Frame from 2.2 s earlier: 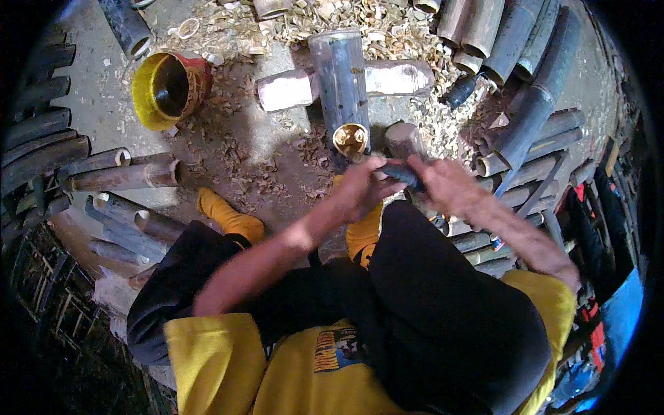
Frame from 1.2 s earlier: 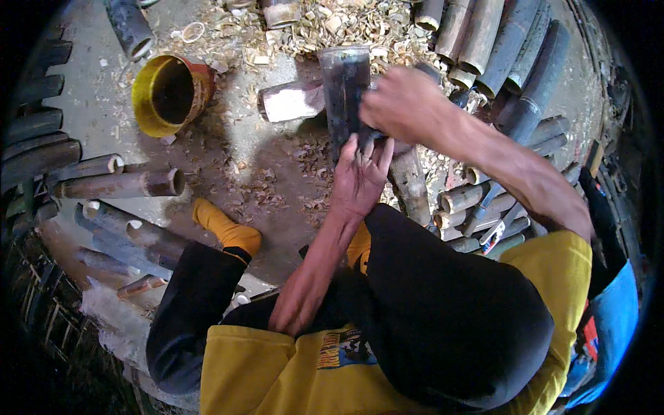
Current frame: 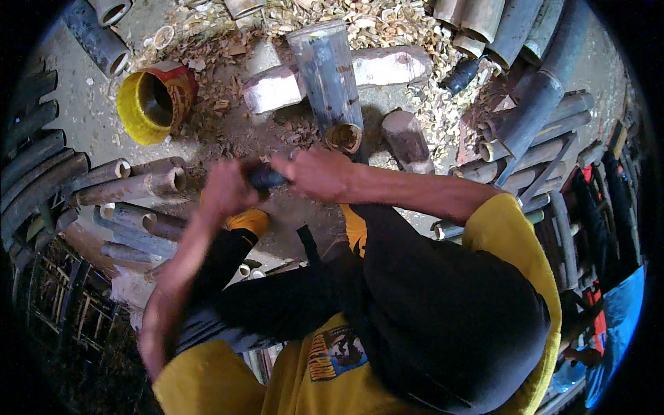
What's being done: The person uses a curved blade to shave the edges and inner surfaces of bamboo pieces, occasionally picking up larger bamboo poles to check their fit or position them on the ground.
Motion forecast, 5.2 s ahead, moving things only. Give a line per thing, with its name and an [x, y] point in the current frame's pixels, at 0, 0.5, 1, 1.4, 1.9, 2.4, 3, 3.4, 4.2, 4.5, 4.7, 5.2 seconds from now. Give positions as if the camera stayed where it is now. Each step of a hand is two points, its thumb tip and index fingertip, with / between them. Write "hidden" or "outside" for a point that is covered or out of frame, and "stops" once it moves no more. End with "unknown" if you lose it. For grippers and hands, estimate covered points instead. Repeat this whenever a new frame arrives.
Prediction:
curved knife with black wrapped handle: [272, 176] [276, 150] [270, 165] [345, 215] [271, 171] [298, 204] [265, 163] [339, 216] [283, 181] [269, 146] [289, 112] [344, 213]
left hand: [263, 191]/[260, 169] [236, 157]/[246, 132] [240, 176]/[248, 154] [357, 226]/[341, 211] [259, 185]/[254, 164] [309, 215]/[296, 200] [244, 178]/[242, 161] [353, 222]/[340, 206] [280, 191]/[273, 166] [243, 158]/[240, 137] [258, 117]/[264, 101] [354, 225]/[340, 206]
right hand: [297, 186]/[284, 166] [286, 168]/[273, 136] [288, 177]/[276, 153] [352, 205]/[347, 202] [292, 165]/[274, 151] [307, 185]/[294, 177] [288, 175]/[276, 155] [345, 205]/[350, 201] [320, 175]/[292, 163] [293, 157]/[278, 127] [288, 134]/[301, 101] [352, 196]/[340, 195]

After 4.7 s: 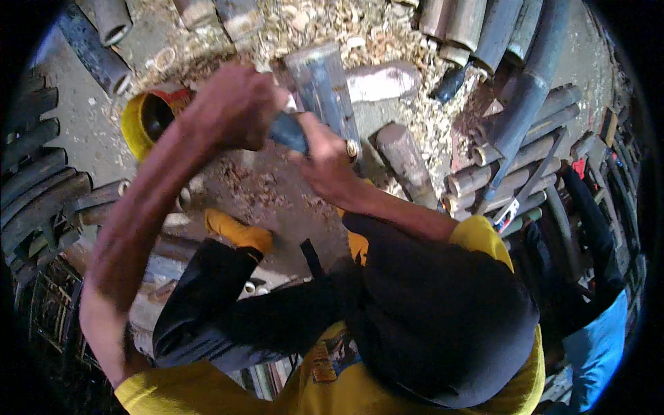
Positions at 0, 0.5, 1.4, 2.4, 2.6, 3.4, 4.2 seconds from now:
curved knife with black wrapped handle: [289, 132] [345, 226] [297, 186] [401, 155] [363, 144] [377, 138] [390, 182]
left hand: [260, 137]/[265, 122] [356, 237]/[341, 220] [290, 210]/[291, 181] [378, 145]/[394, 140] [341, 144]/[360, 129] [346, 140]/[362, 120] [372, 164]/[380, 170]
right hand: [290, 152]/[300, 121] [352, 209]/[341, 209] [330, 182]/[311, 165] [433, 173]/[424, 143] [384, 129]/[378, 115] [404, 121]/[389, 109] [408, 201]/[401, 178]

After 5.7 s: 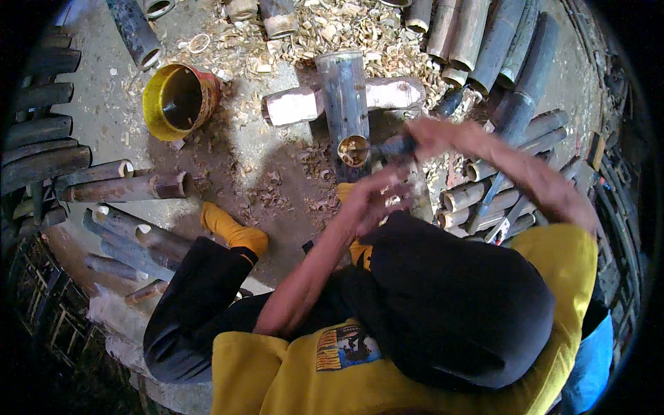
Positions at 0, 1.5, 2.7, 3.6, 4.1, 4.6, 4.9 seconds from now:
curved knife with black wrapped handle: [396, 148] [280, 174] [288, 212] [270, 169] [317, 130] [310, 225] [333, 239]
left hand: [393, 179]/[405, 166] [252, 195]/[257, 167] [296, 224]/[286, 204] [262, 185]/[260, 163] [284, 124]/[287, 111] [320, 245]/[312, 227] [342, 236]/[330, 222]
right hand: [405, 160]/[400, 145] [291, 190]/[284, 156] [306, 202]/[289, 197] [293, 172]/[277, 158] [314, 148]/[318, 110] [326, 213]/[314, 208] [340, 226]/[332, 223]

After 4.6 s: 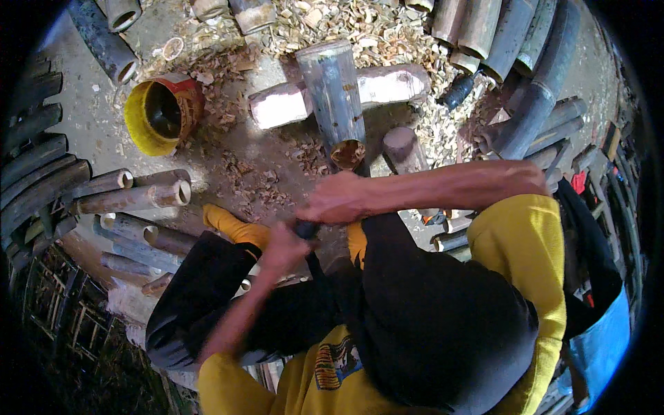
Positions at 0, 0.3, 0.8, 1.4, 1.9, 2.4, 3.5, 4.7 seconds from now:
curved knife with black wrapped handle: [307, 226] [331, 240] [273, 158] [295, 174] [393, 177] [359, 145] [394, 186] [359, 8]
left hand: [318, 245]/[311, 225] [341, 234]/[329, 220] [247, 169]/[247, 150] [317, 217]/[282, 181] [388, 178]/[382, 161] [344, 143]/[361, 127] [379, 175]/[387, 180] [276, 155]/[274, 142]
right hand: [322, 215]/[310, 210] [337, 226]/[330, 223] [294, 161]/[276, 140] [360, 206]/[378, 136] [398, 193]/[402, 168] [382, 126]/[365, 114] [407, 201]/[398, 181] [382, 34]/[389, 8]

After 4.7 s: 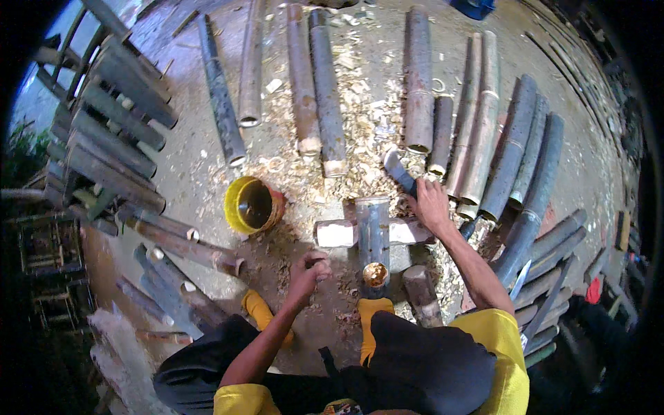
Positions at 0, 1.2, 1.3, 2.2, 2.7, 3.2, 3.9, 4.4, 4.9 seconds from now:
curved knife with black wrapped handle: [403, 176] [403, 191] stops
long brown bamboo pole: [182, 245] [246, 279] [247, 281] [342, 182] [470, 223] [475, 287] [473, 316] [403, 208] [197, 266]
left hand: [325, 265]/[325, 258] [251, 289]/[275, 276] [238, 286]/[260, 272] [154, 114]/[206, 74] [177, 68]/[222, 34] [209, 89]/[232, 29] [366, 118]/[316, 6] [407, 287]/[384, 184] [362, 295]/[359, 263]
right hand: [415, 197]/[422, 178] [326, 310]/[335, 286] [325, 315]/[333, 290] [384, 301]/[405, 272] [371, 288]/[389, 261] [422, 315]/[432, 280] [403, 385]/[437, 346] unknown

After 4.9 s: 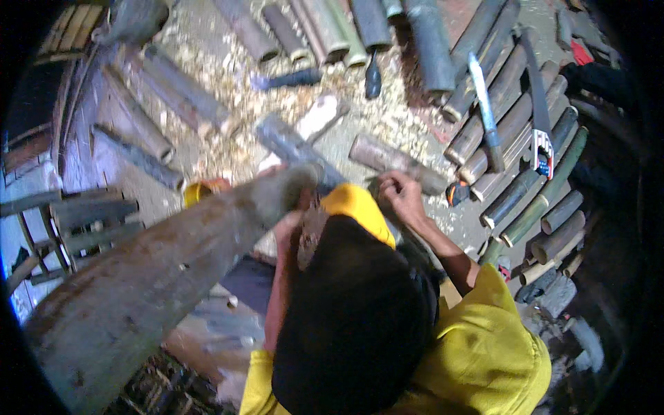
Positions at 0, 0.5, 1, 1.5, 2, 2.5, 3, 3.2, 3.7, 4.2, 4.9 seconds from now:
curved knife with black wrapped handle: [288, 79] [288, 79] [288, 79] [288, 79] [288, 79] [268, 99] [273, 97] [230, 146] [203, 211] [326, 179] [307, 153]
long brown bamboo pole: [171, 259] [170, 137] [452, 67] [482, 88] [429, 59] stops
left hand: [321, 194]/[298, 172] [315, 197]/[280, 156] [325, 220]/[318, 201] [327, 212]/[321, 196] [332, 219]/[325, 204] [325, 226]/[320, 216] [329, 224]/[326, 217] [325, 227]/[322, 220] [322, 227]/[317, 219] [341, 200]/[347, 177] [350, 154]/[362, 143]
right hand: [395, 185]/[390, 180] [326, 223]/[324, 177] [417, 180]/[431, 162] [445, 157]/[450, 159] [404, 153]/[406, 133] [328, 98]/[322, 81] [311, 86]/[313, 63] [272, 133]/[272, 106] [221, 196]/[210, 182] [389, 181]/[382, 157] [377, 129]/[355, 133]

